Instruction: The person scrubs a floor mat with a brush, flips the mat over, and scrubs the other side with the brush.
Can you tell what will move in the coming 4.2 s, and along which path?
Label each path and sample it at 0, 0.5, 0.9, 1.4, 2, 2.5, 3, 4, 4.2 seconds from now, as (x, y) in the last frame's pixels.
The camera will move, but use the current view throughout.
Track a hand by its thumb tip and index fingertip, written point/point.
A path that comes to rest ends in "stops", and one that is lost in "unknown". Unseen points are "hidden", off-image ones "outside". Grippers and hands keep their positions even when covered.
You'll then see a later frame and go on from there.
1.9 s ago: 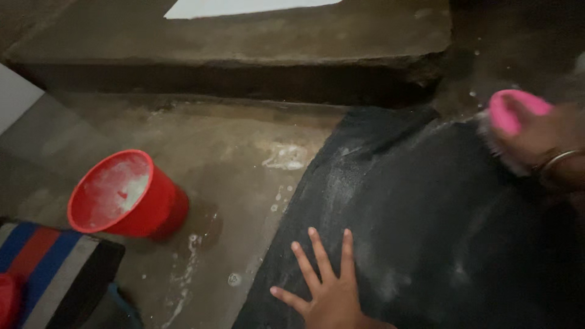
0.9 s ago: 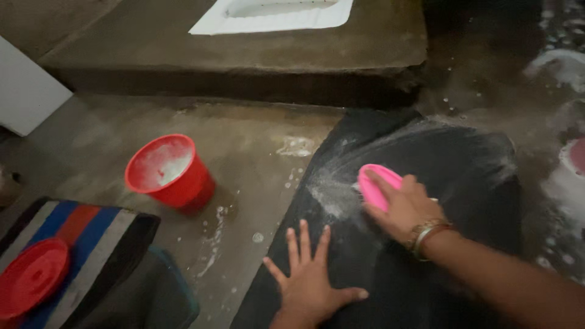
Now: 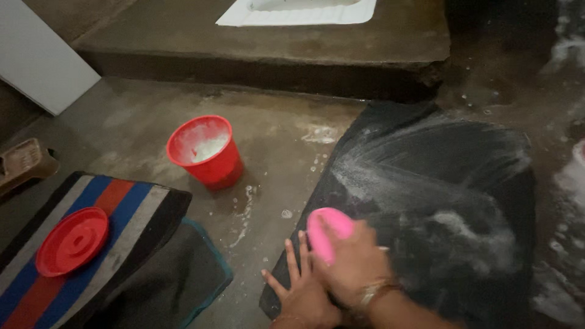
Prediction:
pink scrub brush: (331, 235) (425, 241) (467, 225) (334, 225) (311, 226) (285, 291) (327, 328) (315, 308) (337, 326)
left hand: (355, 314)/(315, 243) outside/(298, 241) (358, 324)/(298, 237) outside/(289, 253) outside/(275, 258) outside/(267, 269) (285, 327)/(269, 268) stops
right hand: (320, 254)/(330, 215) (408, 260)/(407, 223) (436, 237)/(461, 207) (322, 247)/(323, 212) (302, 249)/(303, 213) (281, 326)/(263, 273) outside/(301, 311) outside/(291, 286) outside/(312, 301)

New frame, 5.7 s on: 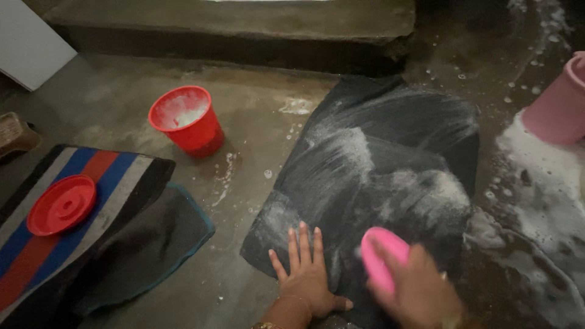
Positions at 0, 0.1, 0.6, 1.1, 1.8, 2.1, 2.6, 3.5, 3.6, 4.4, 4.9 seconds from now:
pink scrub brush: (387, 258) (373, 288) (457, 190) (381, 259) (457, 140) (373, 193) (369, 166) (325, 200) (346, 181) (404, 170) (381, 163)
dark grey soapy floor mat: (375, 192) (375, 192) (375, 192) (375, 192) (375, 192) (375, 192) (375, 192) (375, 192) (375, 192) (375, 192) (378, 172)
left hand: (351, 310)/(311, 229) (351, 309)/(311, 228) (353, 309)/(310, 229) (353, 307)/(312, 228) (342, 283)/(318, 225) (323, 249)/(318, 224) (347, 273)/(321, 207) (348, 252)/(321, 210) (344, 253)/(316, 205) (305, 223)/(260, 194) (282, 219)/(288, 195)
right hand: (376, 287)/(374, 240) (372, 317)/(362, 271) (432, 210)/(434, 182) (373, 283)/(373, 235) (427, 153)/(441, 129) (362, 210)/(357, 181) (357, 181)/(357, 154) (318, 217)/(322, 189) (336, 199)/(340, 169) (384, 185)/(397, 153) (360, 173)/(378, 146)

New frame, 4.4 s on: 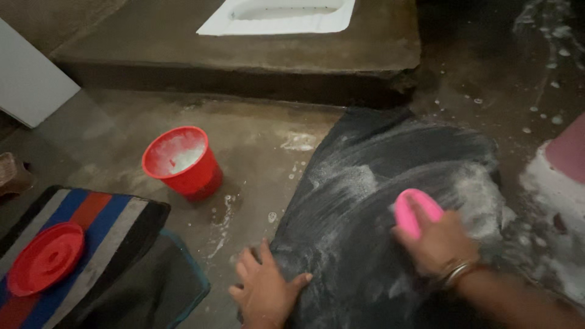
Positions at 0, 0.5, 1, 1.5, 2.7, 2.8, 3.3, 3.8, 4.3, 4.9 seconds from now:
pink scrub brush: (419, 214) (394, 210) (398, 207) (356, 214) (455, 240) (401, 257) (456, 205) (348, 250) (428, 165) (310, 220)
dark grey soapy floor mat: (384, 228) (392, 226) (302, 242) (330, 254) stops
left hand: (310, 279)/(260, 243) (284, 275)/(291, 247) (171, 273)/(191, 252) (389, 308)/(337, 238) outside/(385, 293) (376, 304)/(348, 240) outside/(323, 236) (361, 321)/(325, 237) outside/(323, 235) (357, 282)/(299, 223)
right hand: (397, 231)/(409, 195) (370, 222)/(389, 189) (375, 222)/(389, 188) (349, 236)/(342, 197) (437, 269)/(440, 223) (392, 279)/(390, 242) (439, 222)/(445, 191) (339, 275)/(341, 229) (404, 177)/(418, 150) (300, 239)/(302, 203)

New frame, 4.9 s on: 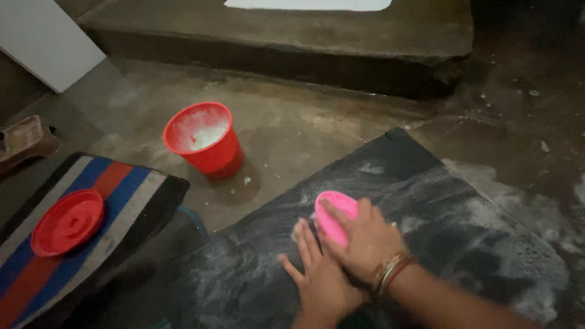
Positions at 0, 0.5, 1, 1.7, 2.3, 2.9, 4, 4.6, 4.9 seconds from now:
pink scrub brush: (337, 218) (439, 159) (317, 195) (429, 153) (438, 192) (377, 281) (371, 306) (575, 227) (472, 270)
left hand: (382, 289)/(323, 219) (361, 298)/(307, 215) (360, 301)/(316, 219) (358, 299)/(298, 216) (360, 296)/(302, 211) (361, 294)/(301, 213) (354, 299)/(323, 244) outside/(334, 266) outside/(338, 267)
right hand: (326, 236)/(330, 199) (408, 172)/(428, 146) (306, 215)/(309, 181) (405, 166)/(438, 142) (417, 205)/(420, 177) (371, 291)/(381, 258) (361, 327)/(367, 276) (528, 233)/(549, 207) (447, 294)/(445, 251)

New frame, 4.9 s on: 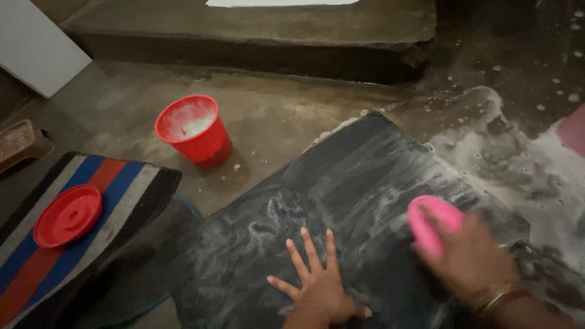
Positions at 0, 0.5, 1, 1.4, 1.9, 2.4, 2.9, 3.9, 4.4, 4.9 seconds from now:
pink scrub brush: (435, 224) (370, 272) (462, 212) (471, 216) (385, 274) (498, 188) (359, 235) (330, 207) (422, 150) (374, 159)
left hand: (373, 319)/(322, 235) (362, 311)/(321, 230) (367, 324)/(321, 233) (369, 324)/(322, 234) (363, 323)/(320, 232) (366, 321)/(320, 233) (362, 308)/(321, 229) (366, 318)/(325, 235) (353, 299)/(325, 227) (344, 289)/(327, 229)
right hand: (415, 247)/(413, 211) (360, 300)/(353, 249) (446, 232)/(441, 196) (448, 238)/(451, 195) (373, 297)/(360, 244) (467, 197)/(487, 163) (347, 252)/(340, 204) (319, 224)/(324, 180) (399, 163)/(413, 132) (361, 171)/(372, 139)

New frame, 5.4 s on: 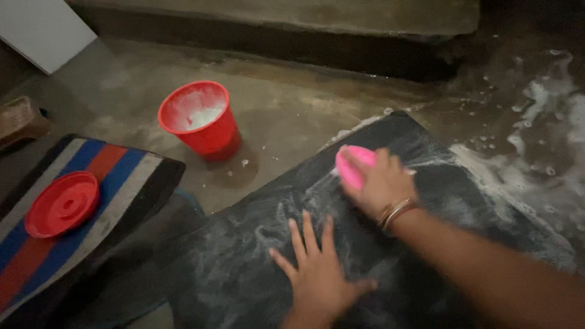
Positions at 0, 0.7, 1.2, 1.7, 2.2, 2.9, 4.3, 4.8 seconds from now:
pink scrub brush: (357, 167) (362, 151) (388, 128) (500, 141) (361, 190) (492, 194) (384, 307) (547, 233)
left hand: (375, 292)/(326, 221) (366, 271)/(320, 192) (364, 271)/(320, 191) (361, 273)/(318, 193) (358, 265)/(316, 189) (363, 286)/(314, 208) outside/(328, 256) outside/(329, 258)
right hand: (346, 182)/(353, 152) (348, 170)/(363, 139) (370, 141)/(378, 113) (466, 162)/(474, 145) (345, 208)/(353, 164) (461, 215)/(490, 177) (371, 326)/(370, 261) (515, 244)/(525, 208)

